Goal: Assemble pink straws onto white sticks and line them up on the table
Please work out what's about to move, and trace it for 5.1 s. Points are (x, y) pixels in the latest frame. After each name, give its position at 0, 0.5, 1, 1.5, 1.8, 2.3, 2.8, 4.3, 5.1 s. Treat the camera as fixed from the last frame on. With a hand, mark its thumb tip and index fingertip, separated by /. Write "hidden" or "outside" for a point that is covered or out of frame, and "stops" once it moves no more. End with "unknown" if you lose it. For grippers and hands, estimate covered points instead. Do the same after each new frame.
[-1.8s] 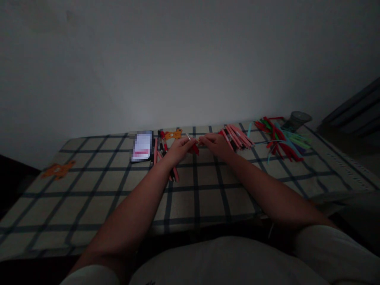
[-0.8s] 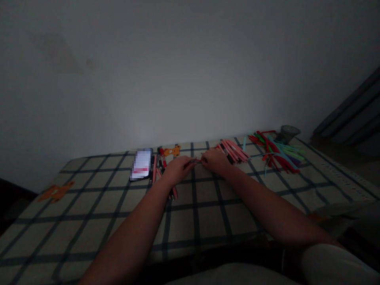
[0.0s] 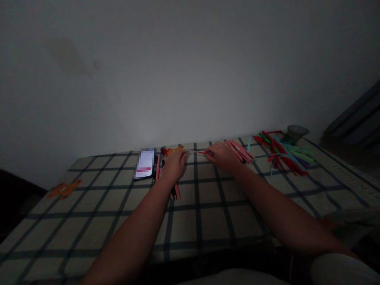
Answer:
red pen barrel: (194, 162) (194, 162) (192, 152) (192, 153) (194, 154) stops
red pen tip section: (202, 153) (201, 159) (209, 156) (209, 155) (209, 154) (210, 149) stops
left hand: (186, 155)/(187, 152) (195, 163)/(197, 161) (192, 159)/(192, 151) (192, 159)/(192, 151) (193, 161)/(194, 153) stops
right hand: (207, 155)/(206, 154) (202, 159)/(201, 159) (211, 148)/(209, 147) (210, 157)/(212, 158) (211, 158)/(213, 159) (208, 151)/(206, 146) (208, 147)/(206, 145) (208, 148)/(205, 147) (207, 151)/(204, 149)

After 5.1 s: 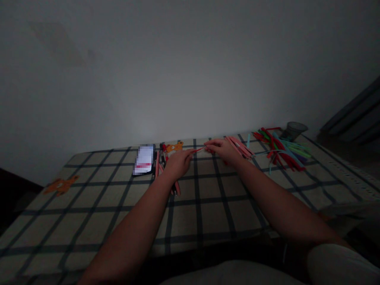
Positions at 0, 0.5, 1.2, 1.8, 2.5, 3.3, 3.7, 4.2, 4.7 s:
red pen tip section: (209, 145) (209, 146) (209, 148) (210, 143) (209, 143) (209, 143) (204, 148) (202, 152) (201, 146)
right hand: (207, 147)/(204, 145) (205, 150)/(201, 141) (210, 151)/(206, 148) (210, 142)/(214, 141) (209, 143)/(213, 142) (206, 145)/(208, 144) (202, 150)/(203, 149) (201, 151)/(204, 153) (202, 147)/(201, 146)

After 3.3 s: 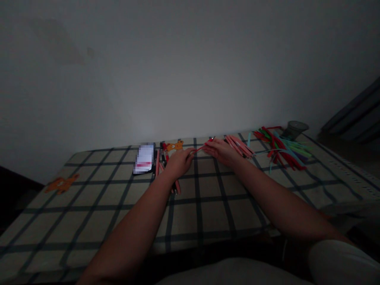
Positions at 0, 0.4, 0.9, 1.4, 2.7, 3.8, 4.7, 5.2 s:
red pen barrel: (195, 150) (194, 153) (195, 155) (195, 151) (194, 155) (175, 154) stops
red pen tip section: (209, 142) (204, 147) (202, 151) (201, 145) (202, 151) (187, 159) stops
left hand: (194, 156)/(196, 149) (195, 156)/(196, 153) (197, 157)/(197, 155) (195, 154)/(196, 154) (196, 156)/(195, 156) (164, 142)/(167, 148) stops
right hand: (206, 144)/(208, 143) (202, 149)/(203, 148) (201, 150)/(204, 152) (202, 146)/(201, 145) (204, 147)/(209, 154) (201, 151)/(200, 156) stops

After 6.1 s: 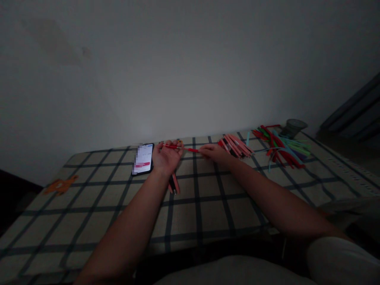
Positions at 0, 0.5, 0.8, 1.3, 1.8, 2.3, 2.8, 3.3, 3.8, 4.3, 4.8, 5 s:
red pen barrel: (174, 147) (200, 160) (201, 155) (230, 146) (230, 146) (231, 146) hidden hidden hidden hidden hidden hidden
red pen tip section: (193, 150) (206, 144) (204, 140) (226, 137) (227, 138) (227, 139) hidden hidden hidden hidden hidden hidden
pink pen barrel: (177, 184) (177, 184) (177, 184) (177, 184) (177, 184) (177, 184) (177, 184) (179, 182) (189, 175) (185, 149) (194, 164) (195, 166)
pink pen tip section: hidden hidden hidden hidden hidden hidden hidden hidden (193, 156) (198, 153) (205, 149) (204, 150)
left hand: (165, 141)/(168, 146) (201, 164)/(200, 160) (202, 162)/(199, 161) (198, 156)/(197, 158) (198, 156)/(197, 157) (197, 154)/(195, 155) (177, 155)/(172, 151) (185, 161)/(182, 154) (196, 152)/(191, 148) (177, 142)/(174, 143) (198, 159)/(200, 160) (202, 160)/(200, 164)
right hand: (199, 151)/(200, 155) (207, 138)/(208, 145) (204, 142)/(202, 146) (225, 139)/(225, 140) (226, 140)/(226, 139) (226, 139)/(225, 138) (205, 151)/(202, 151) (202, 153)/(200, 154) (199, 153)/(196, 153) (200, 150)/(204, 160) (206, 139)/(210, 150) (204, 141)/(209, 152)

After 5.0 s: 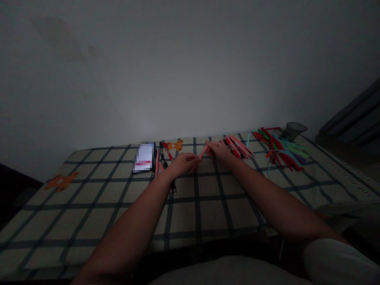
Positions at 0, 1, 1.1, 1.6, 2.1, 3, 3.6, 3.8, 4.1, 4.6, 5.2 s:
pink pen barrel: (196, 165) (196, 168) (194, 168) (193, 168) (191, 167) (188, 166) (186, 165) (189, 166) stops
left hand: (203, 160)/(200, 164) (203, 161)/(201, 168) (203, 161)/(202, 169) (204, 161)/(198, 166) (201, 155)/(202, 166) (197, 155)/(199, 162) stops
right hand: (205, 141)/(209, 152) (204, 147)/(208, 157) (205, 147)/(208, 157) (202, 146)/(205, 158) (204, 148)/(205, 158) (202, 145)/(202, 153) (201, 147)/(204, 155) (202, 147)/(201, 150) stops

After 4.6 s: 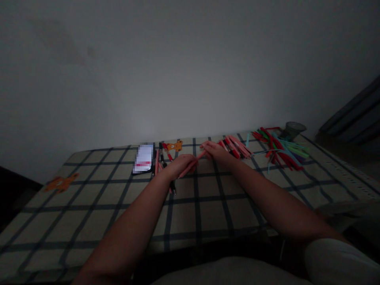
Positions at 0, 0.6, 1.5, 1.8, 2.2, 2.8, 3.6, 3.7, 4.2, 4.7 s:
pink pen tip section: (201, 155) (201, 155) (202, 153) (204, 150) (211, 145) (214, 141) (210, 144) (208, 146) (207, 150) (206, 151)
white pen refill: hidden hidden hidden (199, 157) (203, 154) (201, 156) (201, 154) (201, 154) (194, 151) (197, 150)
left hand: (195, 158)/(196, 168) (195, 158)/(197, 167) (195, 159)/(197, 166) (197, 158)/(200, 163) (198, 160)/(202, 159) (198, 160)/(203, 160) (197, 159)/(201, 160) (197, 159)/(201, 160) (194, 154)/(195, 158) unknown
right hand: (202, 146)/(201, 148) (202, 147)/(201, 148) (205, 148)/(203, 146) (207, 145)/(206, 143) (213, 138)/(214, 135) (220, 135)/(219, 131) (207, 144)/(207, 147) (207, 144)/(205, 147) (206, 149)/(208, 150) (207, 153)/(210, 153)

